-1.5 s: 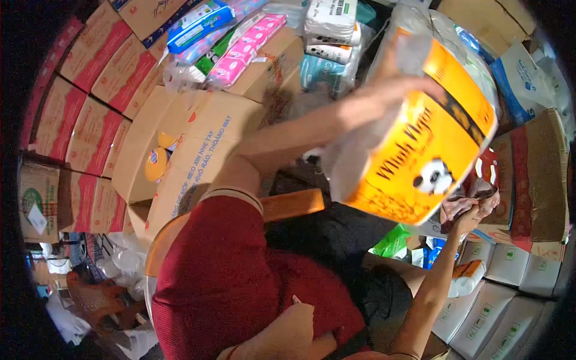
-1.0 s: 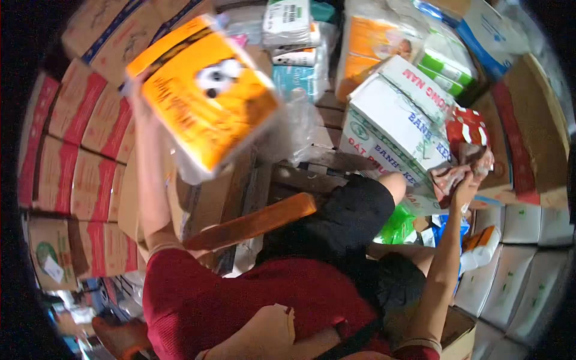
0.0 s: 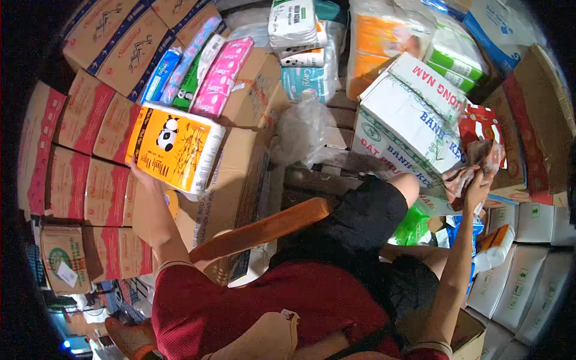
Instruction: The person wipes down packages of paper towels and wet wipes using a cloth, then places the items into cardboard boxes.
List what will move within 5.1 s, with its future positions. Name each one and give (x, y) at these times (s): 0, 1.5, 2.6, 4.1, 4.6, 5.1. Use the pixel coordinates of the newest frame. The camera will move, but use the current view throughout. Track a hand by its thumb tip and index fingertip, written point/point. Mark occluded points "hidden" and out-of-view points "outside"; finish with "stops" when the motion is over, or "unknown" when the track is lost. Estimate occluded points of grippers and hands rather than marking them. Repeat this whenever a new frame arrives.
orange panda paper towel package: (176, 148) hidden hidden (191, 141) stops
pink-brown floral cloth: (471, 173) (466, 150) (454, 147) (446, 119) (456, 134) (419, 80)
blue wet wipes pack: (461, 226) (461, 226) (469, 217) (469, 155) (459, 125) (463, 137)
left hand: (134, 156)/(143, 142) (490, 178)/(491, 162) (473, 162)/(474, 150) (490, 115)/(484, 114) (479, 150)/(488, 141) (430, 69)/(433, 69)
right hand: (482, 171)/(491, 169) (483, 175)/(491, 174) (459, 219)/(453, 219) (492, 177)/(482, 174) (480, 171)/(488, 174) (477, 174)/(486, 174)

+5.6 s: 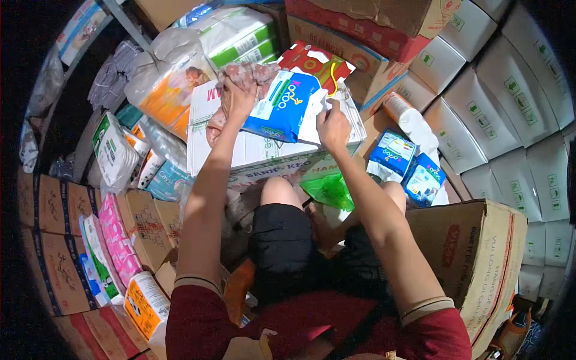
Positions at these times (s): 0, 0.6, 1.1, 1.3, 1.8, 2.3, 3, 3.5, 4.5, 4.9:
pink-brown floral cloth: (239, 92) (309, 98) (287, 89) (293, 86) (305, 105) (290, 105) stops
blue wet wipes pack: (281, 105) (260, 99) (271, 118) (258, 118) (253, 100) (264, 99) (259, 98) (249, 99) (248, 102) (252, 92)
clear plastic bag: (219, 225) (219, 225) (219, 225) (219, 225) (219, 225) (205, 219) (152, 200) (125, 202) (166, 210) (189, 207)
left hand: (254, 84)/(225, 76) (304, 88)/(302, 74) (287, 82)/(270, 64) (311, 96)/(294, 75) (260, 121)/(250, 106) (231, 238)/(224, 236) (113, 202)/(117, 197) (92, 230)/(96, 222) (118, 208)/(123, 210) (243, 110)/(224, 85)
right hand: (325, 112)/(331, 103) (320, 115)/(329, 108) (325, 111)/(330, 111) (323, 112)/(329, 111) (324, 119)/(332, 111) (325, 118)/(335, 104) (332, 118)/(336, 112) (323, 122)/(330, 115) (320, 121)/(329, 118) (326, 119)/(331, 113)

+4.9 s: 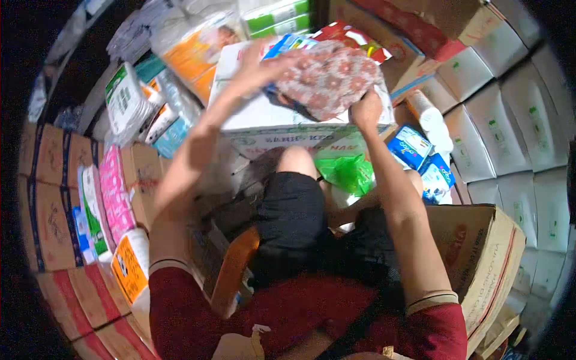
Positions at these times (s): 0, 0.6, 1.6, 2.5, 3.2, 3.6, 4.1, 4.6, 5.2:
pink-brown floral cloth: (326, 78) (270, 48) (234, 63) (332, 81) (300, 47) (330, 75) (307, 75) (294, 66) (329, 67)
blue wet wipes pack: (290, 56) (321, 69) (310, 69) (312, 63) (324, 77) (293, 67) (278, 63) (300, 71) (299, 69)
left hand: (283, 68)/(266, 42) (267, 50)/(254, 42) (237, 57)/(227, 58) (346, 105)/(346, 87) (324, 57)/(315, 43) (303, 40)/(296, 28) (263, 65)/(263, 62) stops
right hand: (359, 97)/(364, 92) (365, 91)/(368, 86) (363, 91)/(362, 89) (358, 91)/(364, 92) (362, 91)/(362, 90) (367, 89)/(372, 86) (289, 79)/(308, 53) (276, 59)/(283, 38) (342, 59)/(358, 44)

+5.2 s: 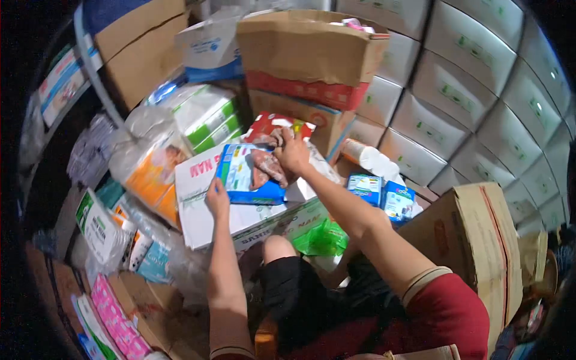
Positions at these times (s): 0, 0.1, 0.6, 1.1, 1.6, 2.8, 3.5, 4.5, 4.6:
pink-brown floral cloth: (270, 160) (280, 159) (296, 159) (303, 155) (243, 179) (246, 167) (286, 142) (226, 184) (225, 182)
left hand: (218, 179)/(217, 177) (219, 179)/(218, 177) (251, 215)/(228, 200) (256, 215)/(231, 201) (258, 216)/(236, 206) (256, 220)/(231, 204) (256, 219)/(231, 205) (253, 220)/(226, 210) (252, 220)/(226, 209)
right hand: (278, 150)/(286, 131) (290, 153)/(299, 134) (296, 155)/(300, 140) (287, 152)/(288, 136) (234, 172)/(221, 157) (245, 165)/(232, 150) (279, 139)/(272, 128) (223, 185)/(212, 170) (222, 182)/(212, 168)

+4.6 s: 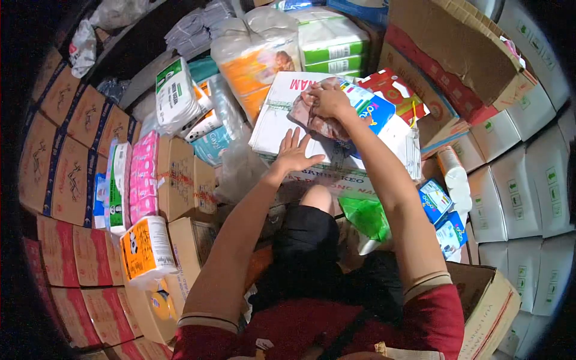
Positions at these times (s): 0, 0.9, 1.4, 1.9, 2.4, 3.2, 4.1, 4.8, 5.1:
pink-brown floral cloth: (320, 110) (389, 138) (412, 144) (417, 144) (417, 145) (416, 146) (322, 102) (381, 137) (380, 129)
blue wet wipes pack: (360, 108) (360, 108) (360, 108) (346, 110) (346, 101) (347, 112) (366, 118) (351, 114) (350, 115)
right hand: (315, 108)/(313, 91) (401, 140)/(413, 127) (429, 149)/(430, 145) (433, 149)/(421, 142) (435, 151)/(423, 141) (437, 145)/(425, 137) (322, 98)/(333, 78) (388, 145)/(402, 128) (388, 133)/(399, 113)

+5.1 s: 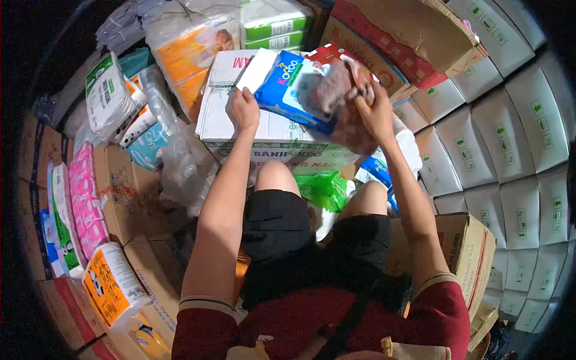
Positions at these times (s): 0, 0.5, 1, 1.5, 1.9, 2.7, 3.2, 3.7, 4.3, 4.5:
pink-brown floral cloth: (344, 97) (277, 105) (280, 76) (343, 110) (351, 112) (359, 113) (311, 67) (332, 74) (346, 113) (347, 115)
blue wet wipes pack: (295, 90) (310, 82) (313, 91) (306, 87) (319, 87) (311, 70) (297, 85) (293, 81) (314, 60) (305, 80)
left hand: (246, 88)/(245, 94) (241, 83)/(247, 92) (253, 84)/(253, 93) (257, 88)/(258, 95) (278, 97)/(298, 68) (295, 60)/(284, 38) (285, 88)/(274, 48) (290, 85)/(274, 57) (286, 36)/(281, 40) (277, 53)/(257, 37)
right hand: (354, 100)/(362, 81) (254, 83)/(258, 75) (285, 52)/(291, 45) (365, 104)/(375, 91) (367, 113)/(379, 101) (377, 111)/(386, 102) (316, 58)/(318, 34) (343, 62)/(346, 44) (360, 111)/(369, 100) (360, 111)/(369, 100)

